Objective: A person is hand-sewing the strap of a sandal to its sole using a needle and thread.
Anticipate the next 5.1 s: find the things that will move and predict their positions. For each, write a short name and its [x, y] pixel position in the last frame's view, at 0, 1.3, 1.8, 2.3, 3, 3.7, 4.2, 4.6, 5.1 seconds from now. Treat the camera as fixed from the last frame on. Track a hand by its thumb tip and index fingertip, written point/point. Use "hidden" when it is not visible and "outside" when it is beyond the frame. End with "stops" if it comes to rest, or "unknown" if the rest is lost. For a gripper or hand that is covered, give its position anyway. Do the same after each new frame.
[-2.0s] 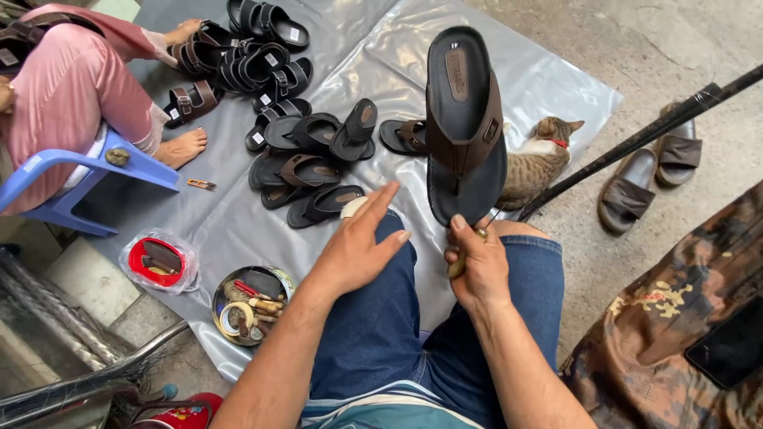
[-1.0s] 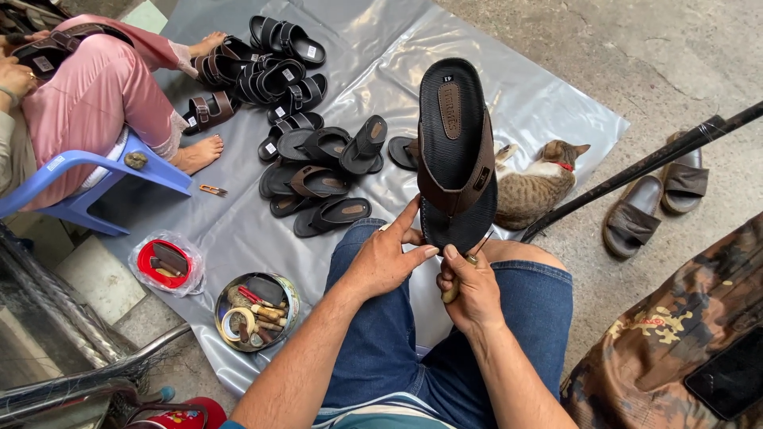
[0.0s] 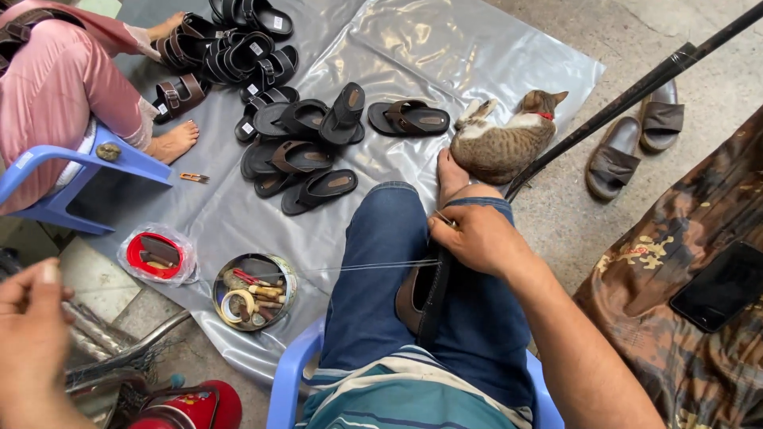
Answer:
black thong sandal with brown strap: [427, 292] [442, 255] [447, 242] [445, 238] [439, 265] [447, 270] [444, 279] [435, 274] [433, 281]
sewing awl with brass-tipped handle: [444, 219] hidden hidden hidden hidden hidden [531, 246] [516, 257] [509, 255]
thin white thread: [370, 266] hidden [364, 281] [392, 269] [438, 250] [478, 248] [506, 246] [471, 250] [442, 260]
left hand: [49, 270]/[54, 264] [458, 260]/[458, 253] [469, 256]/[472, 249] [461, 258]/[464, 249] [414, 253]/[413, 254] [442, 254]/[463, 224] [458, 248]/[478, 232] [438, 245]/[457, 224] [431, 258]/[436, 217]
right hand: [429, 220]/[448, 240] [503, 264]/[478, 253] [509, 264]/[486, 250] [500, 259]/[479, 250] [493, 257]/[479, 251] [494, 259]/[475, 246] [575, 278]/[537, 241] [481, 258]/[477, 248] [446, 267]/[439, 253]

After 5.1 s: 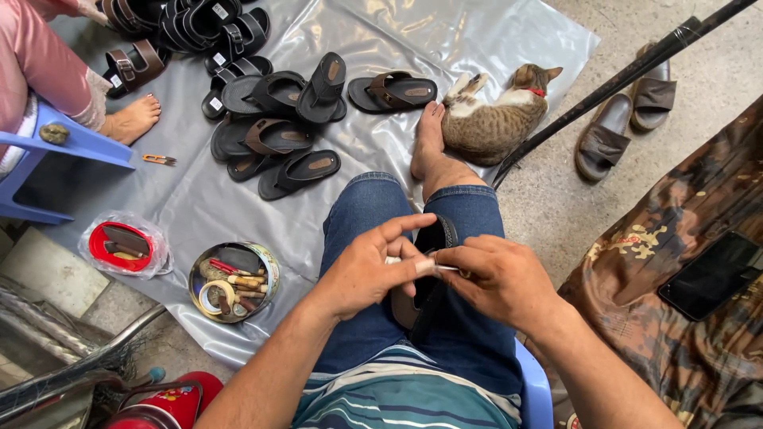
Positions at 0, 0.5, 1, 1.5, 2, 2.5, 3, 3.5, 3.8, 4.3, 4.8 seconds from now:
black thong sandal with brown strap: [427, 288] [424, 278] [427, 277] [424, 272] [425, 283] [423, 278] [430, 258] [433, 248] [437, 242] [438, 249] [430, 280]
sewing awl with brass-tipped handle: [507, 259] [500, 257] [492, 255] [509, 254] [511, 258] hidden hidden hidden hidden hidden hidden
thin white thread: [436, 266] [472, 259] [439, 254] [448, 253] [458, 254] [426, 249] [353, 235] [353, 233] [353, 231] [350, 232] [407, 237]
left hand: [424, 264]/[429, 218] [404, 256]/[414, 256] [408, 273]/[418, 272] [432, 302]/[438, 243] [443, 264]/[441, 225] [292, 191]/[259, 166] [445, 261]/[443, 249] [448, 253]/[450, 247] [456, 252]/[456, 247] [455, 252]/[459, 244] [462, 256]/[470, 249]
right hand: [441, 273]/[433, 258] [675, 196]/[727, 152] [461, 251]/[466, 248] [477, 255]/[472, 253] [478, 260]/[480, 266] [486, 268]/[462, 243] [488, 263]/[460, 248] [495, 262]/[465, 245] [496, 260]/[470, 243] [479, 255]/[469, 244] [487, 262]/[473, 249]

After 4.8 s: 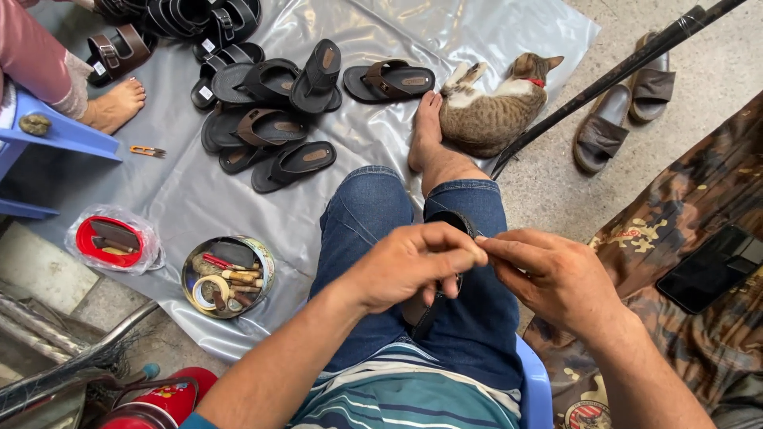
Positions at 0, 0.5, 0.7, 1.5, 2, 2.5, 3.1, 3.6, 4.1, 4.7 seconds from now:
black thong sandal with brown strap: [436, 280] [437, 291] [435, 284] [425, 285] [432, 271] [440, 273] [428, 276] [443, 269] [445, 259] [451, 245]
sewing awl with brass-tipped handle: hidden hidden hidden [493, 247] [508, 246] [523, 245] [524, 255] [508, 265] [518, 321] [505, 276]
thin white thread: [414, 236] [473, 240] [497, 242] [449, 247] [486, 238] [475, 246] [465, 249] hidden hidden hidden
left hand: [471, 258]/[480, 250] [450, 247]/[486, 240] [459, 240]/[482, 228] [438, 252]/[449, 219] [212, 208]/[202, 195] [432, 261]/[438, 255] [450, 262]/[446, 235] [459, 279]/[447, 229] [451, 312]/[456, 273] [463, 276]/[453, 237]
right hand: [495, 262]/[481, 249] [514, 289]/[481, 248] [558, 279]/[524, 235] [457, 247]/[453, 238] [761, 215]/[756, 184] [491, 249]/[489, 244] [483, 251]/[474, 247] [472, 257]/[468, 252] [484, 306]/[476, 301] [477, 259]/[473, 257]

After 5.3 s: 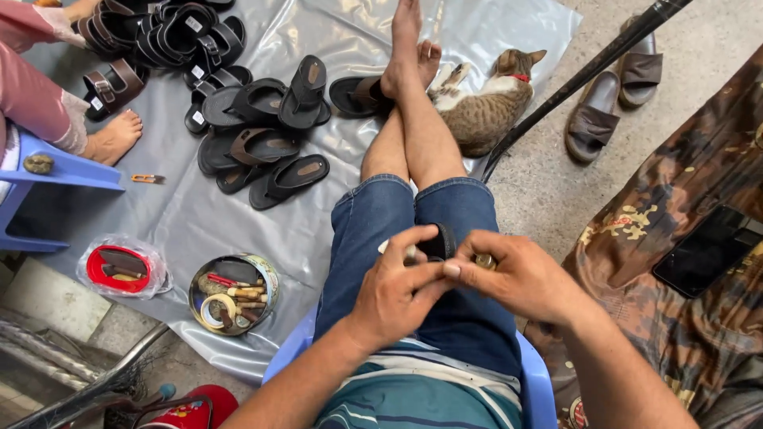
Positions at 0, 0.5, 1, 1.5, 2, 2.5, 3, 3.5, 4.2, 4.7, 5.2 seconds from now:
black thong sandal with brown strap: [436, 243] [416, 254] [421, 251] [430, 244] [428, 240] [433, 249] [434, 241] [441, 251] [435, 239] [432, 238] [429, 248]
sewing awl with brass-tipped handle: [483, 260] hidden hidden hidden hidden hidden hidden hidden [523, 269] [505, 262] [478, 286]
thin white thread: hidden [417, 263] [352, 260] [356, 258] [357, 257] [435, 268] hidden hidden [470, 273] [461, 262] [426, 276]
left hand: [448, 280]/[449, 267] [328, 238]/[333, 228] [439, 277]/[431, 269] [456, 266]/[454, 261] [451, 261]/[453, 256] [416, 281]/[410, 281] [439, 277]/[458, 242] [433, 262]/[466, 249] [454, 272]/[458, 262] [449, 266]/[454, 253] [424, 298]/[431, 252]
right hand: [450, 265]/[458, 269] [483, 277]/[453, 243] [484, 287]/[452, 263] [492, 279]/[472, 252] [483, 266]/[466, 258] [478, 274]/[462, 261] [472, 277]/[458, 262] [500, 306]/[492, 246] [478, 282]/[481, 267] [471, 267]/[472, 264] [447, 285]/[437, 276]

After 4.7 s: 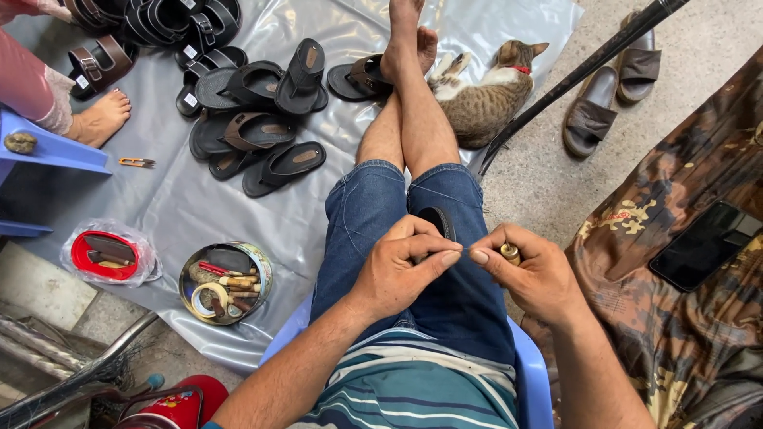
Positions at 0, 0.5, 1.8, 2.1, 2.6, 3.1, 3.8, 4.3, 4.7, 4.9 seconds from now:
black thong sandal with brown strap: [435, 226] [431, 237] [427, 236] [434, 239] [429, 233] [419, 251] [428, 234] [434, 236] [435, 238] [437, 244]
sewing awl with brass-tipped handle: [509, 251] [482, 275] [504, 262] [506, 264] [499, 276] hidden hidden hidden hidden hidden
thin white thread: [465, 251] [429, 264] [407, 288] [452, 261] [438, 257] [422, 253] [369, 231] [368, 227] [372, 220] [439, 262]
left hand: [454, 254]/[458, 242] [427, 287]/[434, 240] [378, 329]/[397, 339] [443, 274]/[444, 246] [454, 289]/[461, 254] [372, 226]/[384, 212] [446, 258]/[446, 252] [458, 260]/[462, 257] [451, 261]/[457, 254] [419, 270]/[421, 264]
right hand: [474, 256]/[476, 253] [450, 274]/[440, 265] [471, 259]/[467, 259] [475, 262]/[468, 255] [463, 273]/[464, 278] [483, 272]/[463, 255] [487, 266]/[461, 247] [490, 265]/[472, 255] [481, 262]/[470, 252] [483, 265]/[471, 254]

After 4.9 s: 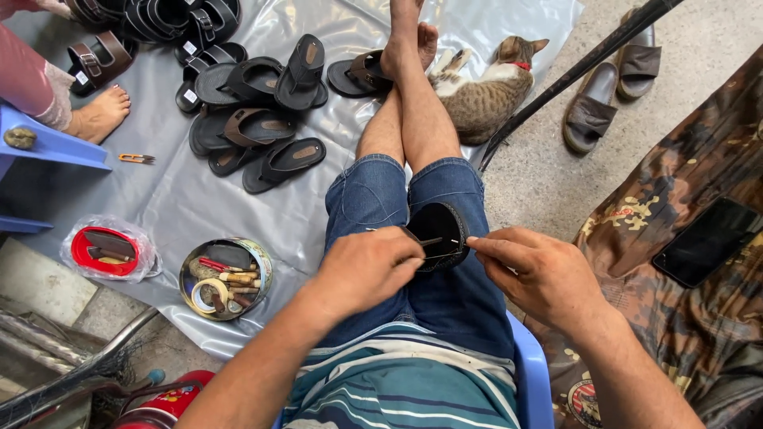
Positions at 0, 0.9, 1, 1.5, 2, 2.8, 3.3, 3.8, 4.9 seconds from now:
black thong sandal with brown strap: [436, 236] [449, 236] [445, 234] [437, 233] [432, 220] [430, 236] [429, 223] [423, 242] [440, 246]
sewing awl with brass-tipped handle: hidden hidden hidden [512, 253] [507, 246] [485, 255] [461, 249] [741, 214] [503, 263]
thin white thread: [439, 254] [501, 248] [494, 247] [468, 245] [469, 240] [434, 253] [451, 248] [466, 243] [460, 265]
left hand: [418, 262]/[420, 256] [459, 246]/[481, 234] [455, 244]/[474, 231] [448, 262]/[455, 223] [458, 238]/[458, 226] [423, 275]/[430, 232] [426, 247]/[431, 215] [396, 261]/[410, 251] [441, 259]/[447, 247]
right hand: [483, 256]/[470, 245] [552, 280]/[513, 243] [539, 271]/[510, 230] [476, 250]/[480, 242] [478, 242]/[480, 243] [458, 255]/[449, 257] [433, 256]/[433, 249] outside [474, 267]/[471, 263]

